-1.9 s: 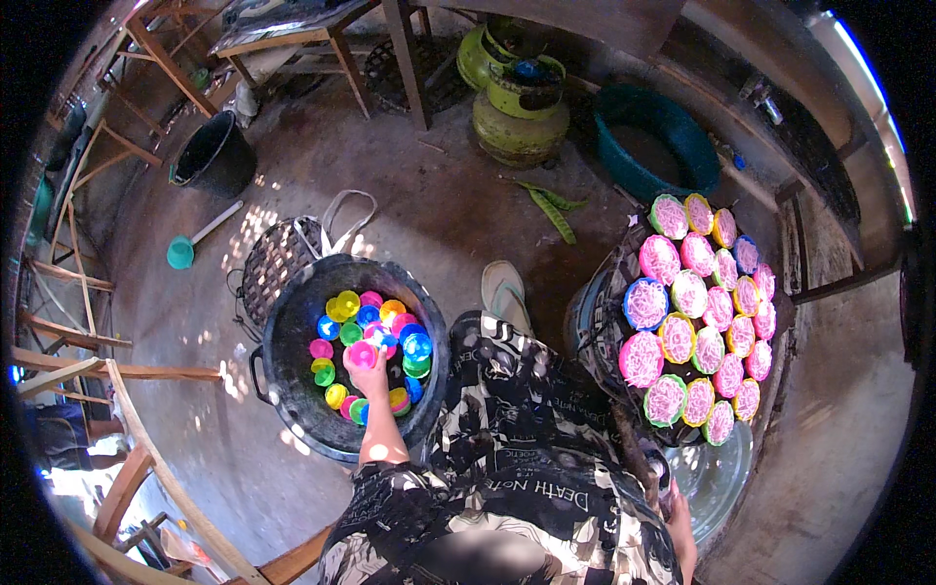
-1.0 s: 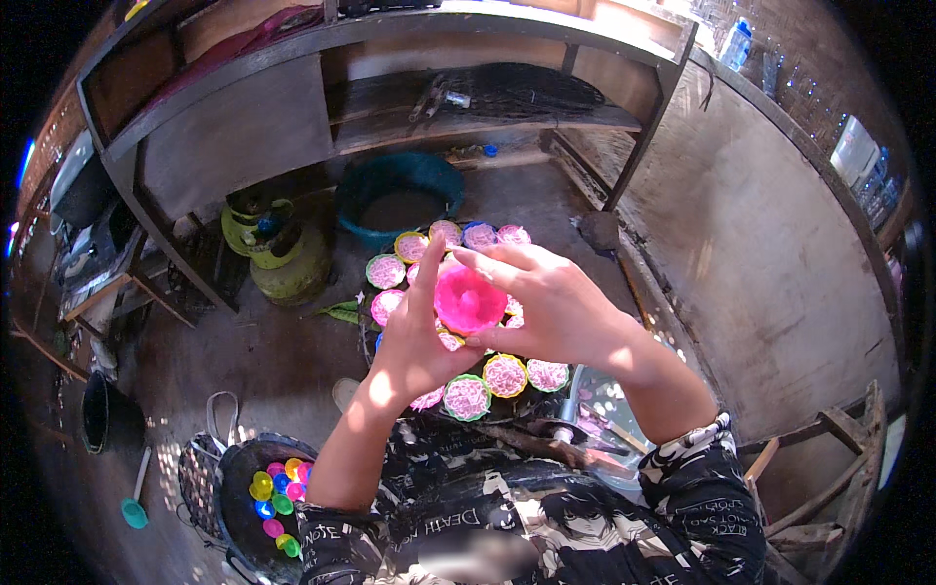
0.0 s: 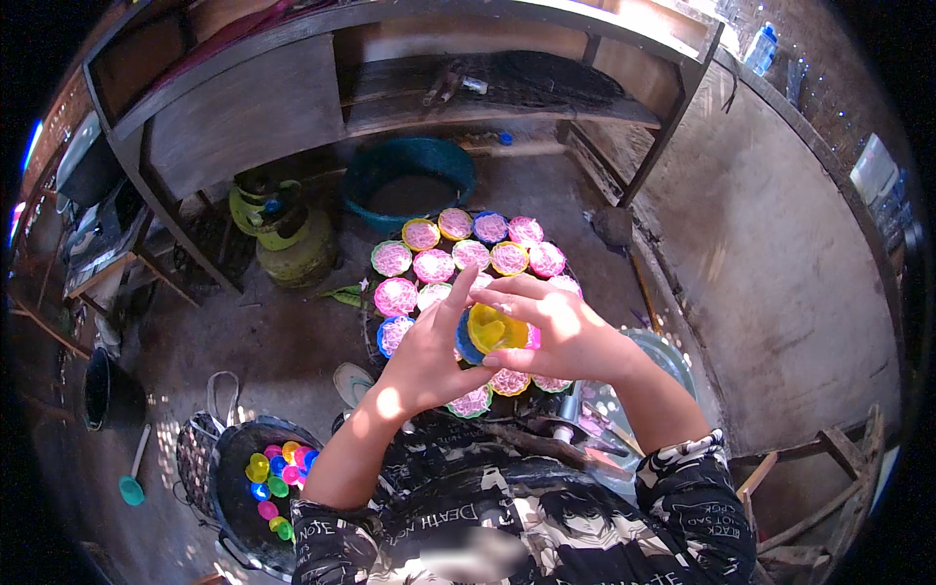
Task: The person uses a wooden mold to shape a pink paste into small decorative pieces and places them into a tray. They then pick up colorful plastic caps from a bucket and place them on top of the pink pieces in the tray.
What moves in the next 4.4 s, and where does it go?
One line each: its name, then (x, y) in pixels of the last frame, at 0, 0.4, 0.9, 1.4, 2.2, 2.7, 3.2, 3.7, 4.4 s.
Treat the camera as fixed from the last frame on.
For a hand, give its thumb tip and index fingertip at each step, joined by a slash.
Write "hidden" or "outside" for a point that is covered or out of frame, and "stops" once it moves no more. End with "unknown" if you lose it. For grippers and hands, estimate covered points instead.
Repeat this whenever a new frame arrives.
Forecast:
yellow plastic cup mold: (497, 328) (508, 345) hidden hidden (508, 347) stops
blue plastic cup mold: (467, 338) (425, 332) (444, 341) (458, 352) stops
green plastic cup mold: hidden hidden hidden (381, 320) (426, 325) stops
pink plastic cup mold: hidden hidden hidden hidden hidden (324, 489) (334, 467) (332, 469) (347, 475)
left hand: (496, 365)/(469, 263) (446, 361)/(394, 266) (454, 372)/(430, 280) (404, 344)/(337, 264) (255, 476)/(240, 477) (314, 479)/(314, 485) (323, 472)/(314, 469) (329, 474)/(319, 470) (333, 480)/(326, 473)
right hand: (499, 362)/(482, 291) (505, 373)/(486, 314) (457, 363)/(437, 301) (447, 355)/(426, 296) (466, 284)/(454, 253) (523, 303)/(512, 278) (535, 315)/(524, 291) (546, 319)/(536, 296) (551, 327)/(541, 302)

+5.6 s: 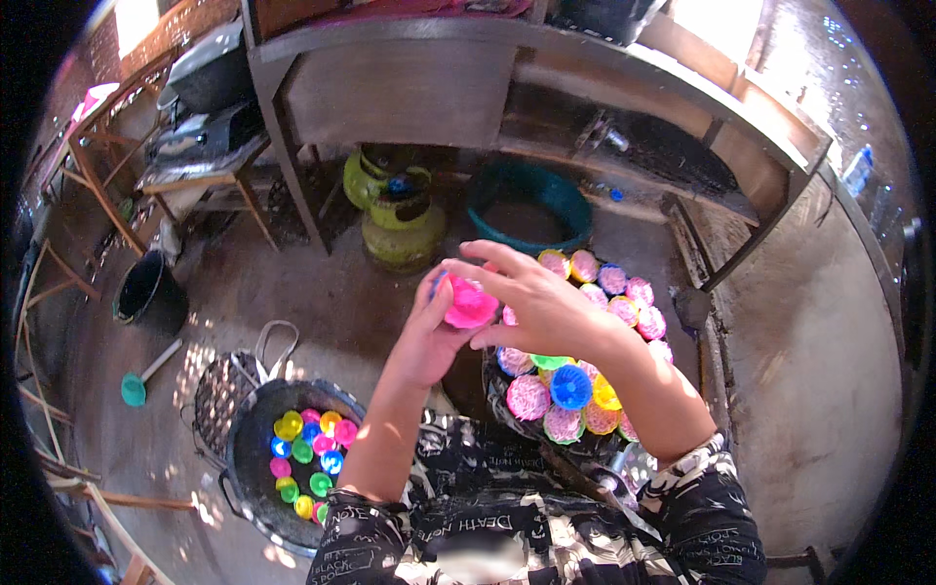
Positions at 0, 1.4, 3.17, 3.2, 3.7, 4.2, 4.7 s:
pink plastic cup mold: (469, 301) (547, 307) stops
blue plastic cup mold: hidden (506, 271) (599, 277) stops
left hand: (432, 290)/(452, 268) (480, 251)/(496, 251) (456, 310)/(446, 287) (413, 324)/(400, 304) (378, 495)/(352, 491) (331, 427)/(318, 401) (599, 353)/(627, 286)
right hand: (485, 337)/(461, 266) (576, 269)/(573, 263) (642, 294)/(655, 261) (658, 298)/(668, 263) (714, 355)/(715, 332) (660, 358)/(659, 321) (604, 312)/(599, 310)

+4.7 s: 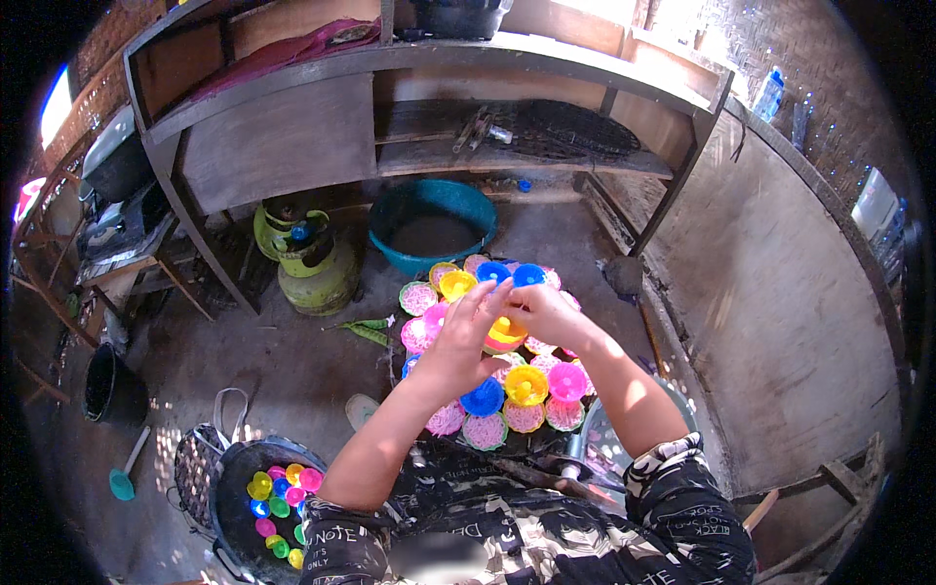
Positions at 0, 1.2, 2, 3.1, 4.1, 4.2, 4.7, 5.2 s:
yellow plastic cup mold: (506, 329) (508, 296) (540, 345) stops
pink plastic cup mold: (502, 345) (486, 313) stops
blue plastic cup mold: hidden hidden hidden hidden (465, 311) (526, 308) (579, 345) (580, 352)
blue plastic cup mold: hidden hidden hidden hidden (409, 274) (455, 249) (520, 280) (566, 302)
pink plastic cup mold: hidden hidden hidden hidden (446, 294) (455, 296) (504, 304) (578, 350)
left hand: (501, 354)/(506, 283) (459, 366)/(482, 321) (436, 362)/(449, 320) (357, 528)/(343, 524) (452, 344)/(441, 305) (504, 328)/(512, 284) (516, 326)/(509, 278) (578, 368)/(602, 342)
right hand: (503, 311)/(500, 310) (516, 292)/(520, 287) (606, 361)/(615, 348) (656, 417)/(656, 405) (502, 292)/(495, 276) (511, 272)/(508, 258) (585, 335)/(583, 327) (574, 284)/(557, 304)

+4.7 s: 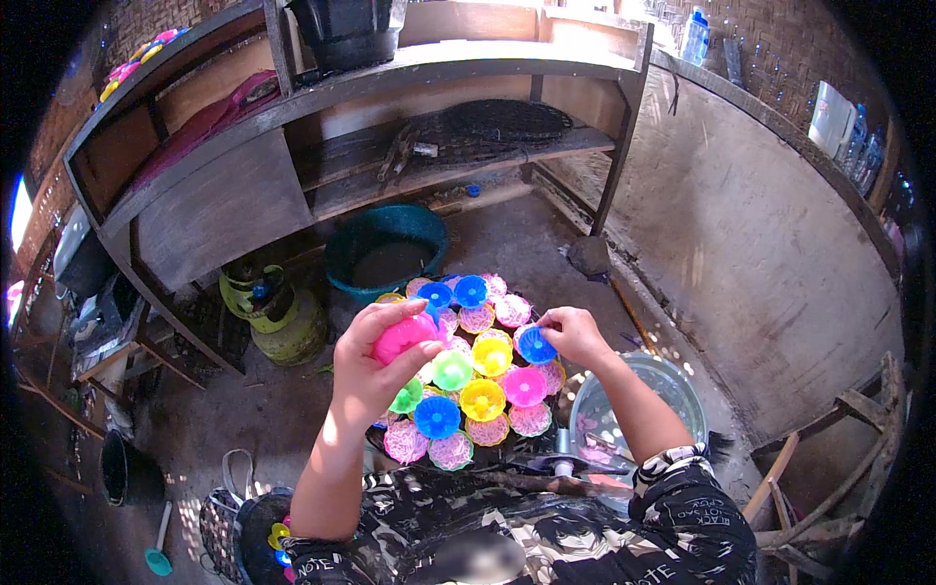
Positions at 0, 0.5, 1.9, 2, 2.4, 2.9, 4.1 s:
blue plastic cup mold: (438, 302) (499, 311) (514, 323) stops
pink plastic cup mold: (405, 338) (501, 365) (471, 314) (470, 322) stops
left hand: (438, 351)/(419, 307) (521, 376)/(536, 347) (442, 326)/(430, 268) (424, 326)/(404, 269) (391, 339)/(378, 298) (461, 344)/(457, 314) (423, 328)/(394, 280)
right hand: (543, 333)/(540, 325) (505, 290)/(494, 314) (481, 300)/(484, 292) (481, 305)/(484, 299) (484, 306)/(485, 304) (498, 280)/(498, 272) (431, 316)/(423, 279)

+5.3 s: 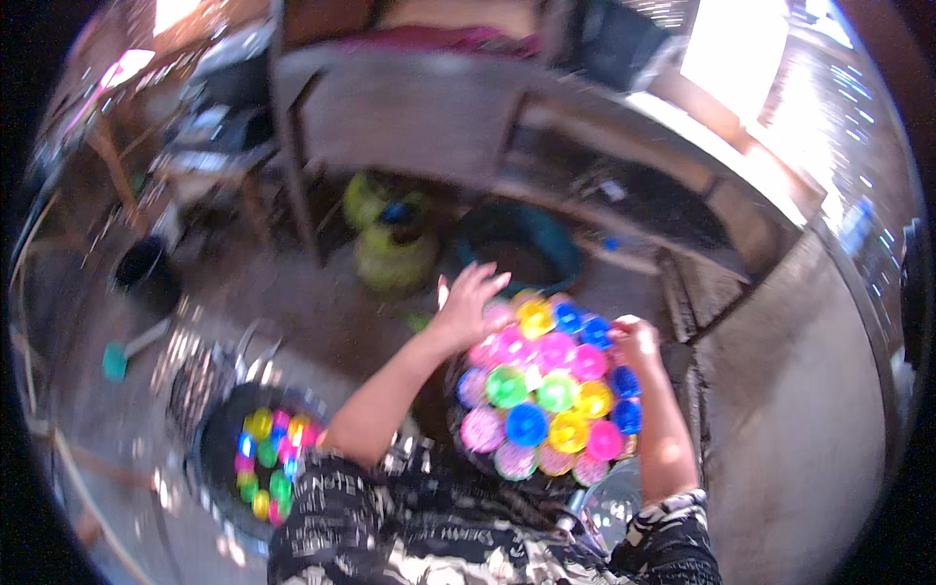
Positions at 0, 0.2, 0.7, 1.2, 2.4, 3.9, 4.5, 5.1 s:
green plastic cup mold: hidden hidden (322, 474) (565, 301) (624, 350) stops
wooden press handle with metal cylinder: (573, 516) (573, 516) (573, 516) (573, 516) (573, 516) (598, 432) (568, 406) (571, 409)
wooden press handle with plunger: (562, 537) (562, 537) (562, 537) (562, 537) (562, 537) (663, 411) (608, 388) (598, 396)
left hand: (510, 328)/(497, 280) (349, 354)/(334, 335) (316, 476)/(316, 476) (535, 303)/(539, 274) (348, 362)/(345, 343) (580, 277)/(615, 210) (475, 233)/(540, 222) (472, 240)/(531, 243)
right hand: (614, 337)/(611, 330) (649, 334)/(650, 322) (654, 364)/(652, 354) (596, 300)/(591, 276) (557, 564)/(585, 525) (714, 441)/(607, 477) (652, 415)/(608, 451) (636, 421)/(616, 462)

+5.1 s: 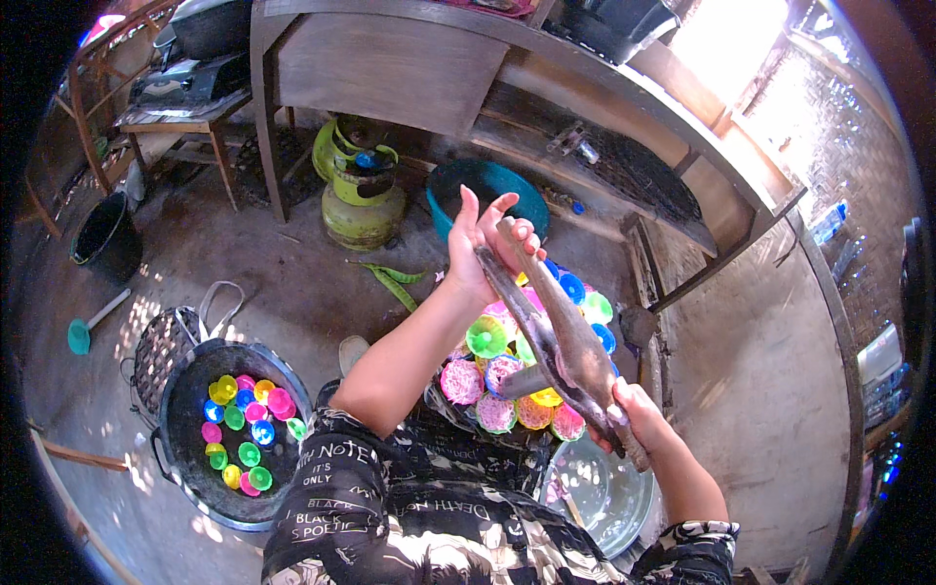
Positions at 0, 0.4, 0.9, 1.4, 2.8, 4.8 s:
wooden press handle with metal cylinder: (550, 363) (550, 361) (555, 330) (636, 348) (272, 262) (421, 336)
wooden press handle with plunger: (581, 348) (582, 354) (591, 328) (648, 409) (326, 268) (471, 410)
metal spoon: hidden hidden hidden hidden (544, 488) (565, 488)
left hand: (455, 186)/(515, 192) (462, 186)/(523, 194) (534, 306)/(550, 286) (626, 383)/(615, 365) (202, 216)/(241, 185) (382, 343)/(409, 283)
right hand: (615, 376)/(595, 417) (612, 388)/(601, 414) (633, 379)/(570, 393) (685, 422)/(706, 404) (553, 514)/(561, 500) (575, 509)/(567, 513)

